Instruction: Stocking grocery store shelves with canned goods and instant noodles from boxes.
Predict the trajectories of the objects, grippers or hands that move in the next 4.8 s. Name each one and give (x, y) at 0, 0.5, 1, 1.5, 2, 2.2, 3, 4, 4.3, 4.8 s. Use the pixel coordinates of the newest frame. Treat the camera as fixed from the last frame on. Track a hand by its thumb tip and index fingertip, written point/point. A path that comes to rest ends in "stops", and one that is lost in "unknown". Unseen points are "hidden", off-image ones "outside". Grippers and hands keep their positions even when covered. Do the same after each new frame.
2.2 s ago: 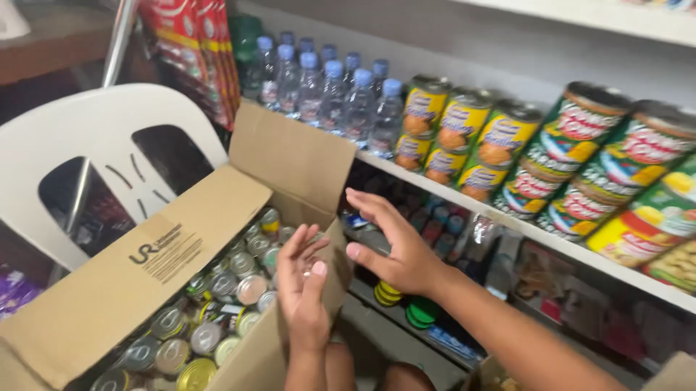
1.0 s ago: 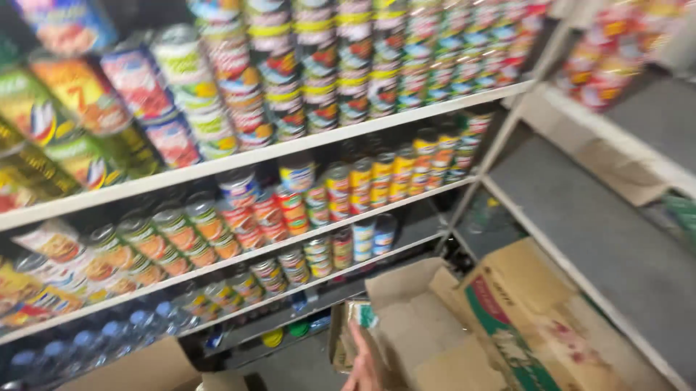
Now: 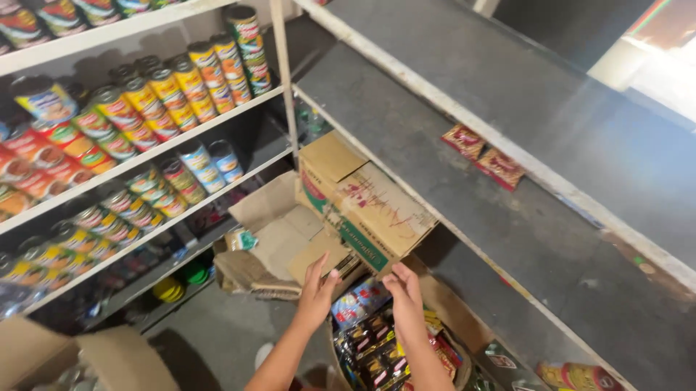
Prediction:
Payless cardboard box with green print: (364, 201) (367, 213) (362, 204) (365, 209) (366, 215) (373, 214) (359, 212) stops
left hand: (333, 273)/(327, 252) (296, 213)/(290, 201) (298, 176)/(294, 168) (305, 161)/(304, 168) (319, 158)/(326, 151) (324, 161)/(329, 152) (249, 247)/(249, 240) outside outside outside
right hand: (390, 276)/(396, 263) (414, 245)/(427, 252) (392, 260)/(397, 256) (417, 263)/(407, 259) (436, 251)/(409, 259) (440, 258)/(414, 262) (289, 249)/(278, 251) outside outside outside

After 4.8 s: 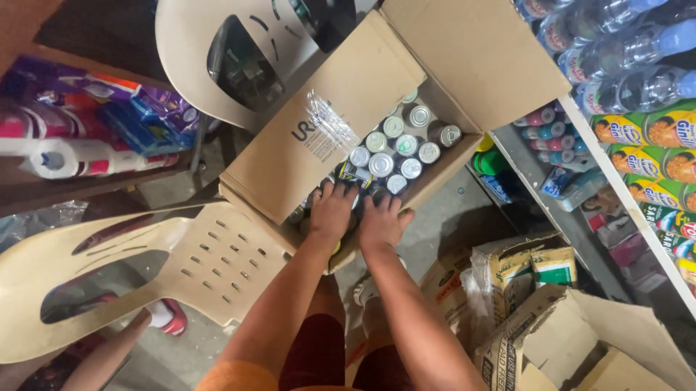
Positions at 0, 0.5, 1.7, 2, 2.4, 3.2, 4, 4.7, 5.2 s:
green Young's Town can: hidden (348, 194) outside outside outside outside outside outside outside
left hand: (346, 204)/(354, 188) (355, 206)/(347, 176) outside outside outside unknown
right hand: (370, 216)/(369, 202) (367, 220)/(386, 199) outside outside outside unknown

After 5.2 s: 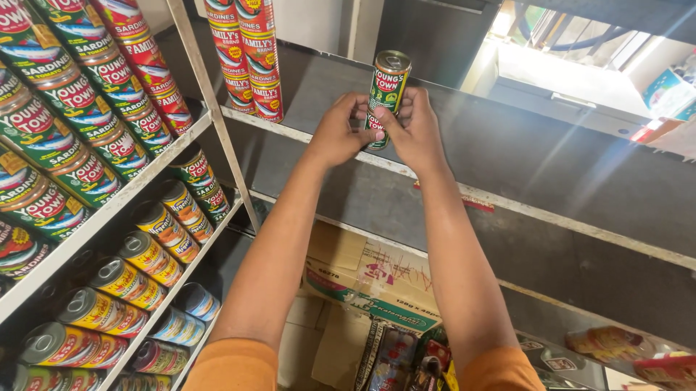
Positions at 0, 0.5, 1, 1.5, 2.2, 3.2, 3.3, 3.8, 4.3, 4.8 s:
red Nagaraya nut packet: (437, 195) (437, 195) (427, 205) (416, 218) (415, 315) outside outside (439, 369) stops
red Nagaraya nut packet: (477, 204) (477, 204) (465, 216) (452, 230) (469, 332) outside outside outside stops
left hand: (381, 136)/(375, 103) (401, 203)/(391, 187) (446, 174)/(442, 165) (415, 223)/(418, 212) (413, 309)/(411, 294) outside outside outside outside outside
right hand: (378, 109)/(396, 96) (432, 214)/(438, 213) (507, 204)/(510, 201) (464, 237)/(463, 216) (484, 341)/(478, 322) outside outside outside outside outside

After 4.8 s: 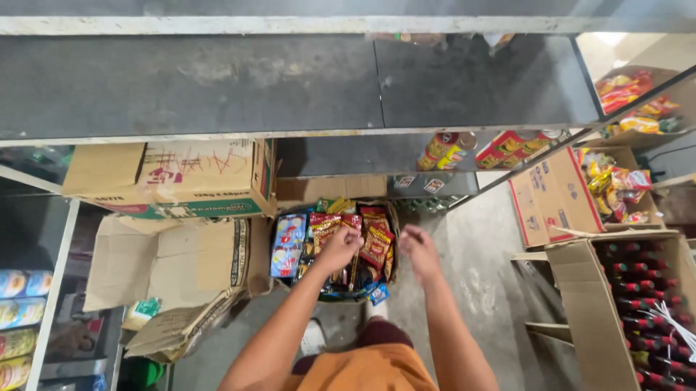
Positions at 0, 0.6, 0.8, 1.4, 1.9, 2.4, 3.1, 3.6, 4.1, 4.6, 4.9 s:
stack of red and yellow Jolly cans: (436, 150) (436, 150) (436, 155) (401, 155) (277, 238) (145, 333) (45, 291) (15, 229) (18, 229) (10, 234) (7, 247)
left hand: (362, 244)/(360, 238) (434, 169)/(421, 145) (438, 168)/(429, 153) (413, 158)/(395, 144) (304, 257)/(273, 250) (194, 352)/(137, 362) (98, 298)/(52, 302) (63, 237)/(20, 245) (98, 235)/(50, 247) (105, 233)/(55, 250) (98, 249)/(55, 260)
right hand: (406, 236)/(405, 228) (438, 178)/(449, 164) (439, 176)/(445, 157) (413, 169)/(415, 151) (289, 231)/(270, 221) (160, 302)/(145, 311) (59, 279)/(54, 269) (49, 239)/(26, 220) (41, 237)/(17, 220) (45, 241)/(19, 226) (55, 244)/(30, 219)

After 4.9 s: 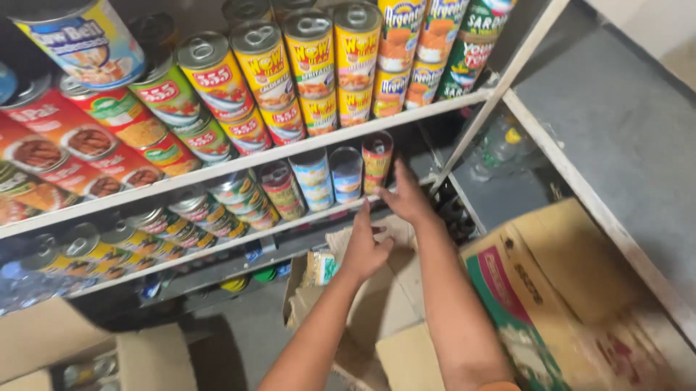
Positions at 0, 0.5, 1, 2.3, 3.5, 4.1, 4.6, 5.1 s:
stack of yellow and blue cans: outside outside outside outside outside outside (414, 168) (404, 155)
left hand: (390, 240)/(364, 201) (369, 390)/(364, 341) outside outside outside outside/(336, 339) (397, 226)/(395, 189) (407, 219)/(395, 178)
right hand: (377, 189)/(397, 158) outside/(424, 390) outside outside outside outside/(354, 361) (407, 188)/(417, 173) (401, 170)/(407, 157)

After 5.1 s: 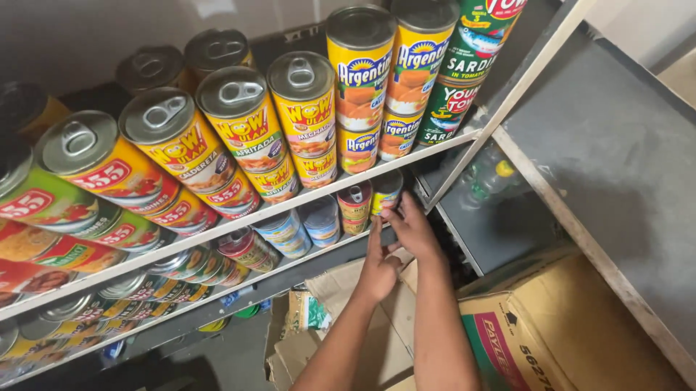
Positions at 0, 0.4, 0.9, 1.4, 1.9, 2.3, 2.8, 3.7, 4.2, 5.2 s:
stack of yellow and blue cans: (386, 193) (380, 192) (378, 198) stops
left hand: (394, 262)/(378, 215) (395, 257)/(378, 213) (402, 262)/(385, 217) (359, 280)/(350, 250) outside/(311, 381) outside outside outside outside unknown
right hand: (384, 208)/(389, 191) (380, 210)/(386, 196) (381, 215)/(388, 187) (376, 255)/(384, 233) outside outside outside outside outside outside

